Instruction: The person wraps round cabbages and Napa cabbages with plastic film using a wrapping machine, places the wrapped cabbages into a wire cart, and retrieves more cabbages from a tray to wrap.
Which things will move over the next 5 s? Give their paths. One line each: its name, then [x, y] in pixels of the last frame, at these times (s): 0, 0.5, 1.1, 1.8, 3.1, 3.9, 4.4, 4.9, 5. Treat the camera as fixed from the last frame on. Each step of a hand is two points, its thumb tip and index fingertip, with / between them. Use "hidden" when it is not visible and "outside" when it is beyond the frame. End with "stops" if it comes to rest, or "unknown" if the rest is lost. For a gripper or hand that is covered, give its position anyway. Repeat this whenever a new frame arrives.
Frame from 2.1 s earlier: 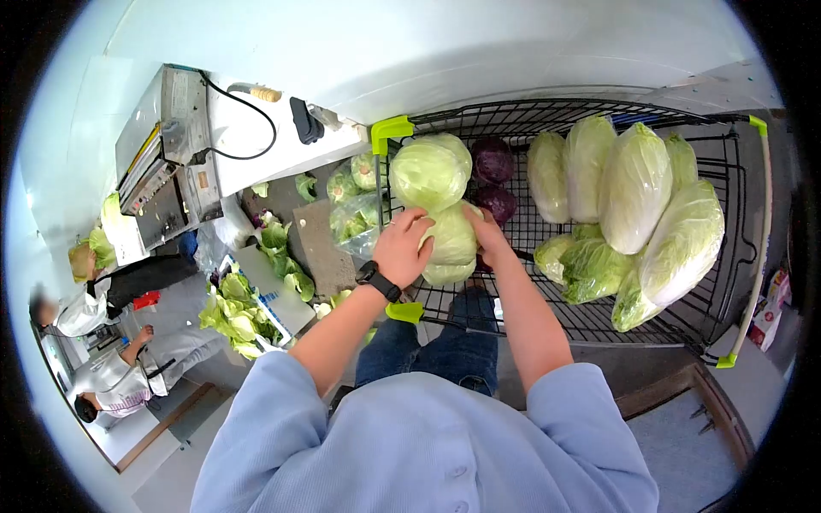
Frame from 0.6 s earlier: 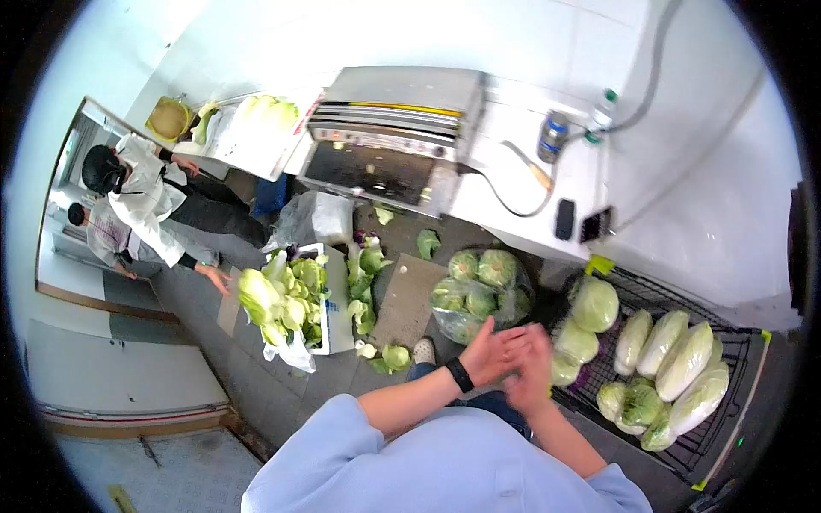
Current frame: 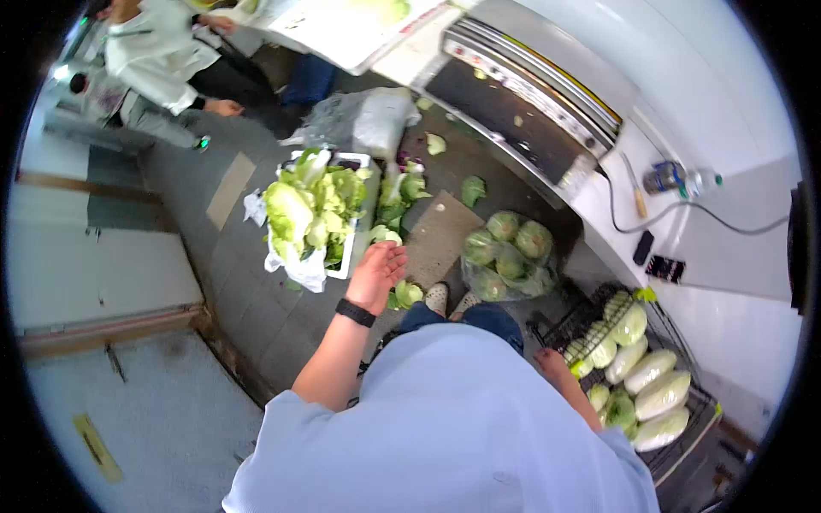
large Napa cabbage: [382, 8] [382, 8] [374, 14] [377, 10] outside [572, 36] [571, 43] stops
left hand: [385, 246]/[394, 245] [376, 157]/[382, 155] [347, 18]/[339, 27] [360, 14]/[362, 22] outside [552, 5]/[549, 19] [549, 18]/[536, 15] [557, 20]/[545, 18] [554, 26]/[544, 22]
right hand: [532, 357]/[538, 352] [505, 279]/[509, 274] [382, 58]/[386, 58] [357, 25]/[391, 28] outside/[512, 3] [595, 48]/[613, 41] [592, 70]/[610, 49] [600, 63]/[611, 47] [601, 64]/[612, 49]

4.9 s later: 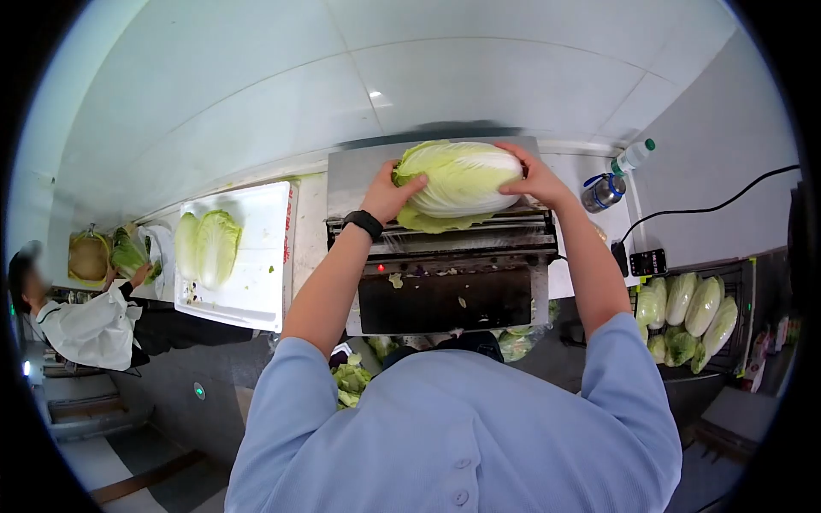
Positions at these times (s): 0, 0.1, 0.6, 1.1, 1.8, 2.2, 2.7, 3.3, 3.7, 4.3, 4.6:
clear plastic film sheet: hidden hidden hidden [456, 239] [466, 237] [462, 236] [465, 239] [465, 268] [460, 232] [450, 149] [451, 171]
left hand: [426, 177]/[405, 164] [428, 185]/[408, 170] [426, 180]/[407, 172] [380, 244]/[386, 235] [388, 251]/[390, 248] [382, 243]/[383, 238] [391, 237]/[390, 231] [368, 286]/[367, 281] [319, 225]/[315, 223] [376, 121]/[372, 126] [381, 166]/[376, 169]
right hand: [502, 194]/[495, 145] [504, 196]/[498, 148] [501, 192]/[497, 151] [546, 207]/[547, 197] [545, 247]/[544, 241] [544, 239]/[545, 236] [538, 233]/[539, 223] [565, 272]/[568, 266] [623, 217]/[625, 213] [520, 114]/[526, 119] [515, 149]/[523, 146]

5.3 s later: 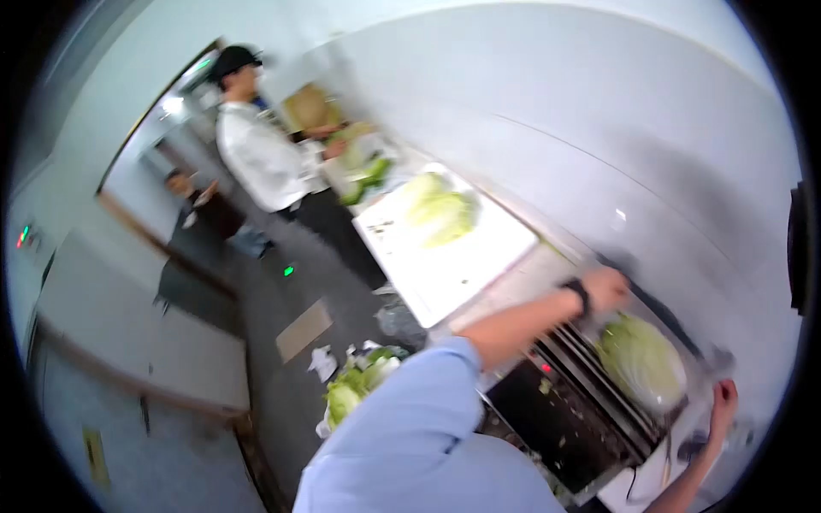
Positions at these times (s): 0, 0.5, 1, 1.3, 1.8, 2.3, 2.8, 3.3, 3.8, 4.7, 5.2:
large Napa cabbage: [640, 362] [638, 360] [638, 353] [646, 355] [645, 358] [588, 423] [576, 428] [536, 449] [523, 490] outside outside
clear plastic film sheet: [654, 350] [647, 353] [642, 351] [647, 355] [645, 359] [593, 423] [582, 430] [537, 450] hidden hidden hidden
left hand: [612, 301]/[605, 292] [651, 329]/[644, 319] [641, 320]/[623, 305] [630, 336]/[642, 315] [611, 360]/[631, 307] [552, 424]/[577, 371] [545, 429]/[566, 382] [523, 422]/[539, 398] [496, 457]/[502, 443] outside outside
right hand: [717, 383]/[715, 388] [684, 359]/[677, 348] [677, 366]/[685, 352] [652, 396]/[687, 349] [647, 400]/[681, 356] [587, 467]/[635, 428] [569, 474]/[619, 433] [555, 485]/[574, 458] outside/[536, 507] outside outside

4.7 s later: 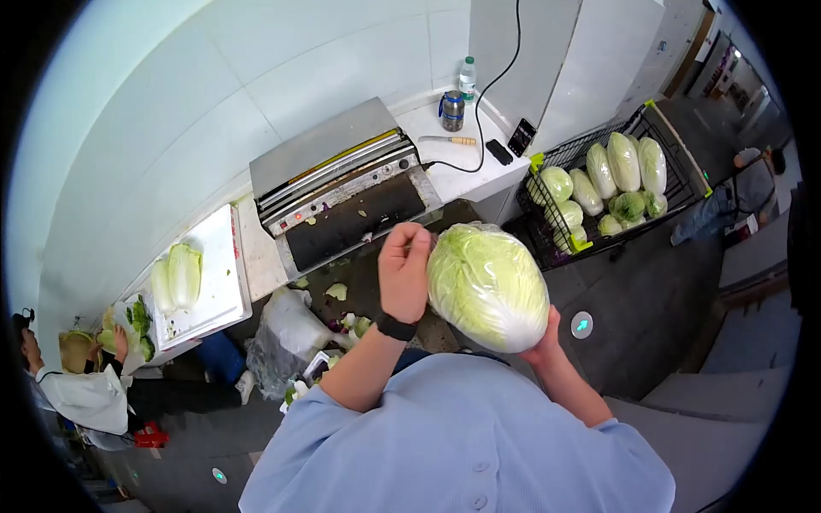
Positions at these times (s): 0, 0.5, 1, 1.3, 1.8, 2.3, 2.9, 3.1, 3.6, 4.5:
large Napa cabbage: [488, 287] [435, 269] [383, 272] [376, 271] [392, 268] [385, 259] [395, 225] [365, 222] [337, 222] [460, 191]
left hand: [423, 233]/[429, 235] [378, 213]/[404, 206] [335, 238]/[348, 224] [320, 231]/[334, 220] [334, 225]/[323, 194] [326, 221]/[341, 208] [318, 261]/[278, 217] [292, 239]/[268, 204] [306, 234]/[304, 203] [378, 213]/[382, 220]
right hand: [551, 302]/[509, 290] [506, 288]/[467, 276] [457, 267]/[424, 266] [442, 256]/[408, 253] [461, 253]/[429, 254] [459, 248]/[424, 249] [456, 241]/[416, 231] [449, 241]/[405, 233] [420, 249]/[399, 240] [507, 199]/[474, 180]

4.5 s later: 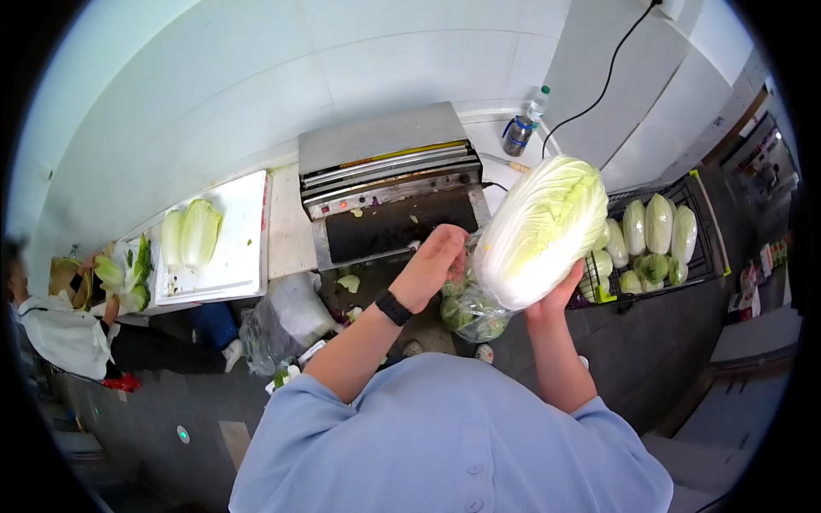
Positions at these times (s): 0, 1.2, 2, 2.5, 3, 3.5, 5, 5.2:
large Napa cabbage: [540, 232] [507, 237] [497, 214] [538, 256] [590, 256] [643, 245] [697, 245] [679, 242]
left hand: [466, 238]/[468, 246] [437, 250]/[455, 210] [474, 306]/[489, 288] [442, 259]/[438, 250] [544, 252]/[545, 244] [649, 271]/[649, 255] [666, 264]/[661, 254] [663, 271]/[656, 265]
right hand: [584, 254]/[554, 224] [562, 251]/[521, 215] [548, 230]/[505, 205] [583, 279]/[549, 247] [626, 275]/[600, 246] [664, 251]/[640, 235] [712, 251]/[696, 247] [691, 245]/[682, 243]

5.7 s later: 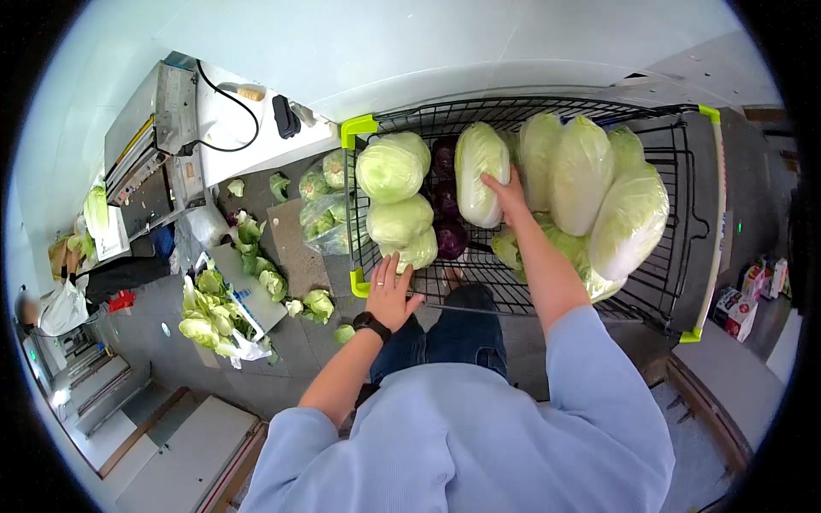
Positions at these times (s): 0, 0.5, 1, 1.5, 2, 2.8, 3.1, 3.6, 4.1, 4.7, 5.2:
large Napa cabbage: [482, 173] [482, 171] [486, 168] [484, 166] [476, 169] [440, 170] stops
left hand: [420, 293]/[409, 265] [423, 291]/[411, 264] [422, 291]/[414, 272] [421, 289]/[413, 275] [418, 288]/[411, 280] [189, 367]/[196, 363] [154, 341]/[160, 334] [99, 263]/[98, 260] [94, 221]/[94, 225] [102, 226]/[97, 221] [103, 219]/[109, 214]
right hand: [482, 174]/[504, 163] [488, 172]/[501, 164] [477, 188]/[515, 176] [483, 179]/[518, 176] [458, 197]/[488, 182] [313, 315]/[322, 306] [333, 303]/[344, 298] [144, 259]/[154, 258] [121, 248]/[126, 252] [99, 239]/[104, 236] [100, 237]/[108, 229]

